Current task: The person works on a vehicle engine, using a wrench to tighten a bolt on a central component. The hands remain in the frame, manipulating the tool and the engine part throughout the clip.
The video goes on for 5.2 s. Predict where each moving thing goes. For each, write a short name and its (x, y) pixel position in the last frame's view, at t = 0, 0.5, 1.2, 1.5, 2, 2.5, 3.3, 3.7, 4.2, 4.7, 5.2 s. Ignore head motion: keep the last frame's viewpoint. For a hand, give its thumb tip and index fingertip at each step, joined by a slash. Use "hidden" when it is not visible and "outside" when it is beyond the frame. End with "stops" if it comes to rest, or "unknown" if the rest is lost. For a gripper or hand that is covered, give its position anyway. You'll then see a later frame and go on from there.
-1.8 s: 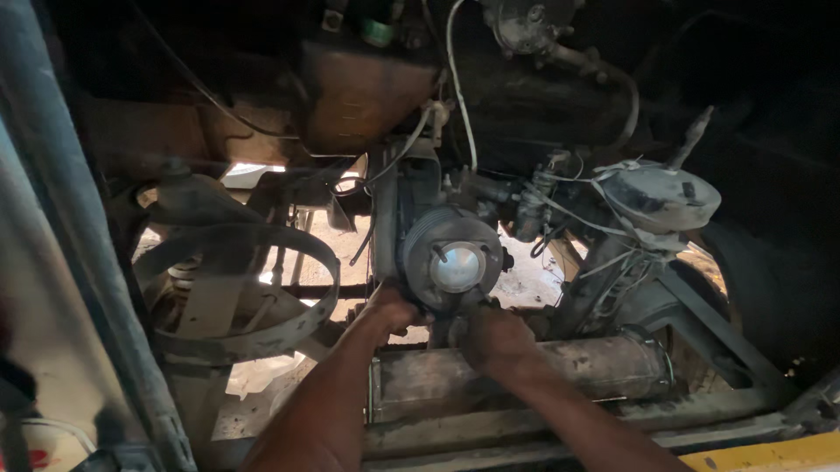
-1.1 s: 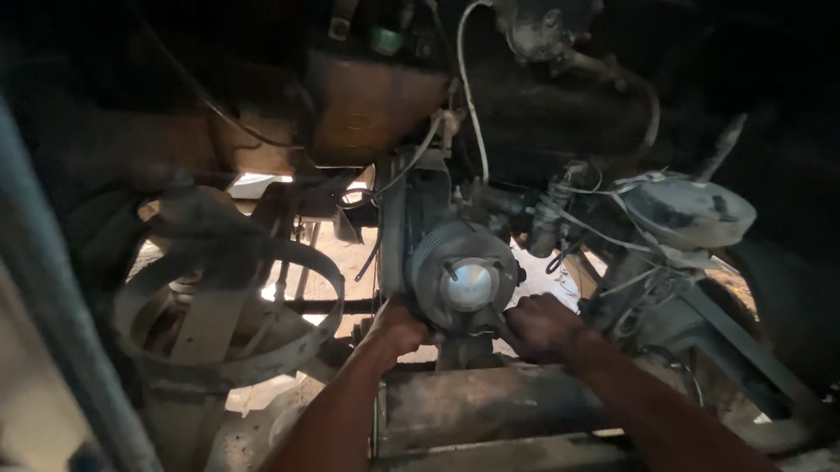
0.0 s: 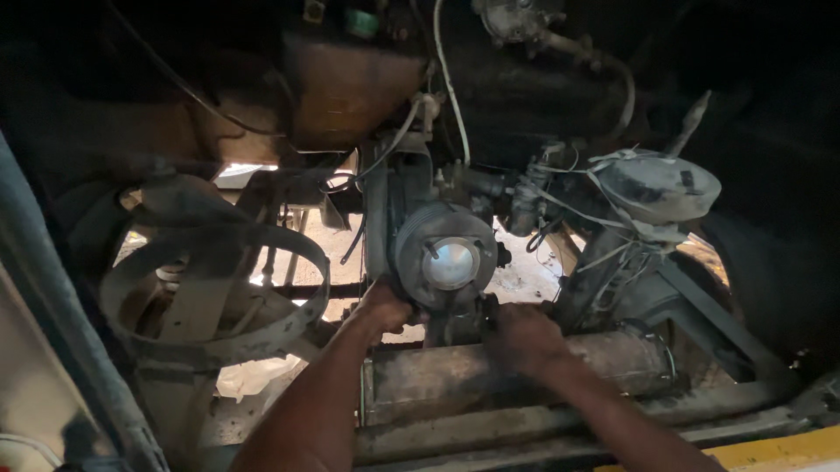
metal wrench: (482, 321) (479, 314) (488, 295) (489, 304) (482, 314) (486, 304) (484, 312) (482, 317) (479, 310) (490, 304) (483, 317)
right hand: (481, 328)/(502, 324) (478, 324)/(492, 316) (471, 292)/(467, 272) (493, 300)/(512, 312) (489, 331)/(497, 328) (485, 297)/(498, 299) (483, 307)/(503, 313) (484, 325)/(504, 321) (482, 309)/(489, 301) (504, 307)/(500, 298) (480, 314)/(503, 320)

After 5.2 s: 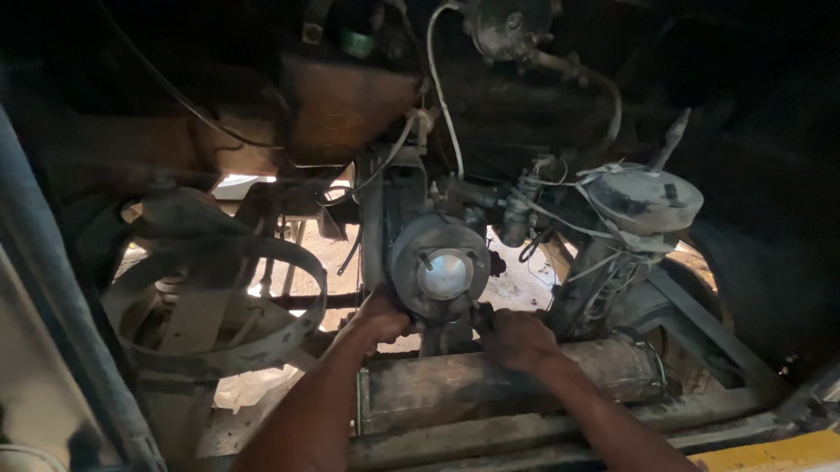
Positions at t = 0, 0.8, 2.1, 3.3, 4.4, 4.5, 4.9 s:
metal wrench: (476, 325) (482, 313) (475, 330) (484, 308) (478, 323) stops
left hand: (419, 327)/(412, 322) (413, 322)/(411, 306) (408, 319)/(411, 309) (411, 308)/(411, 308) (409, 321)/(406, 316) (408, 318)/(410, 314) (408, 317)/(406, 306)
right hand: (474, 323)/(497, 329) (476, 305)/(477, 292) (474, 345)/(482, 325) (486, 305)/(482, 291) (475, 326)/(485, 327) (476, 327)/(489, 327) (466, 339)/(479, 334)

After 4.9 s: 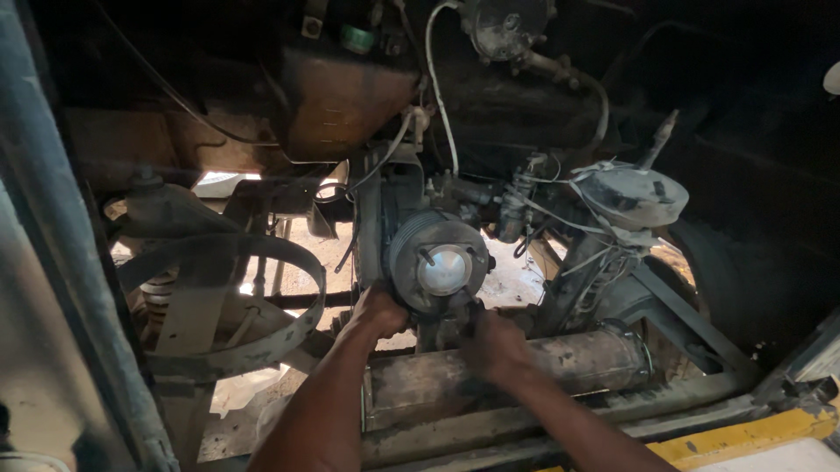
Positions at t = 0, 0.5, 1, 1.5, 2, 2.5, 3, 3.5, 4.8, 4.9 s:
metal wrench: (470, 326) (453, 322) (450, 322) (471, 312) (478, 307) (481, 314) (472, 322) (473, 312) (468, 326) (467, 327)
left hand: (403, 317)/(400, 305) (402, 312)/(396, 302) (410, 314)/(406, 304) (415, 313)/(402, 287) (408, 312)/(408, 311) (408, 315)/(403, 302) (412, 310)/(399, 297) (420, 301)/(410, 289) (409, 314)/(398, 297) (412, 316)/(404, 299)
right hand: (461, 336)/(473, 331) (451, 338)/(461, 329) (447, 330)/(455, 319) (485, 318)/(482, 302) (492, 322)/(476, 300) (490, 319)/(491, 314) (467, 332)/(487, 322) (475, 300)/(491, 298) (487, 343)/(478, 330) (468, 335)/(472, 328)

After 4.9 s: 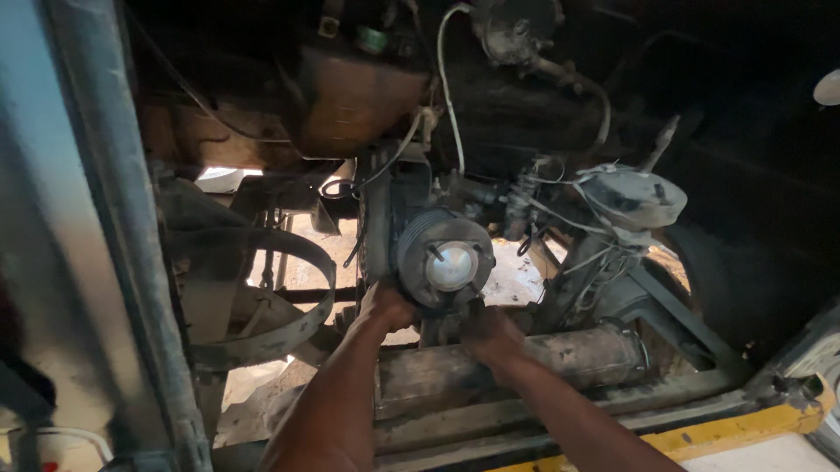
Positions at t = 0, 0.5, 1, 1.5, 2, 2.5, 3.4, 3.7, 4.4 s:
metal wrench: (469, 323) (456, 322) (476, 326) (476, 304) (494, 312) (487, 320) (475, 302) (483, 303) (483, 312)
right hand: (469, 331)/(473, 324) (440, 329)/(437, 330) (474, 323)/(467, 326) (495, 303)/(498, 304) (507, 306)/(495, 323) (492, 315)/(490, 327) (473, 293)/(488, 295) (478, 291)/(482, 297) (480, 299)/(499, 312)

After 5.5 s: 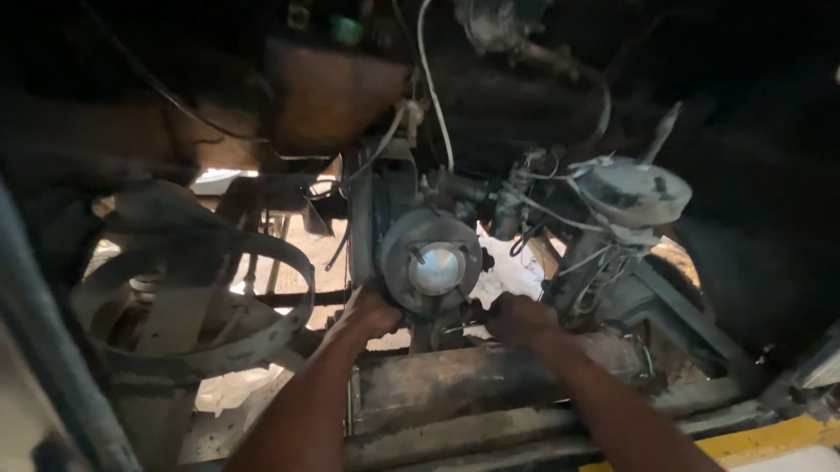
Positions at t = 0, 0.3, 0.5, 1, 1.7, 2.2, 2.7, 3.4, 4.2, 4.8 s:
left hand: (401, 314)/(400, 315) (405, 316)/(404, 304) (408, 310)/(399, 297) (407, 308)/(401, 297) (400, 310)/(403, 308) (414, 314)/(401, 297) (410, 307)/(402, 292) (401, 315)/(404, 313) (405, 321)/(402, 302) (405, 321)/(403, 317)
right hand: (481, 317)/(490, 317) (477, 323)/(494, 334) (481, 330)/(496, 328) (457, 322)/(469, 310) (480, 321)/(474, 310) (470, 330)/(482, 317) (471, 316)/(485, 308) (477, 309)/(494, 330) (477, 325)/(487, 336) (482, 296)/(497, 300)

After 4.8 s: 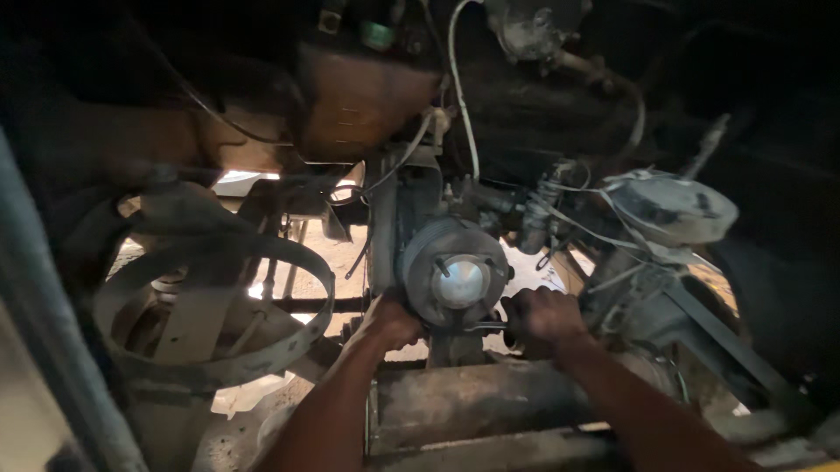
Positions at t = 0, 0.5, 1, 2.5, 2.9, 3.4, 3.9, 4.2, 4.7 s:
metal wrench: (493, 326) (491, 323) (492, 347) (516, 336) (512, 338) stops
left hand: (425, 328)/(424, 324) (427, 330)/(425, 332) (424, 323)/(424, 322) (402, 326)/(399, 301) (407, 322)/(404, 328) (376, 313)/(373, 316) (401, 294)/(384, 301) (391, 304)/(383, 299) (400, 314)/(405, 315)
right hand: (505, 306)/(520, 310) (518, 340)/(520, 325) (475, 341)/(462, 349) (515, 338)/(521, 329) (509, 339)/(517, 328) (506, 336)/(516, 323) (510, 340)/(516, 328) (509, 341)/(518, 329) (505, 339)/(518, 320)

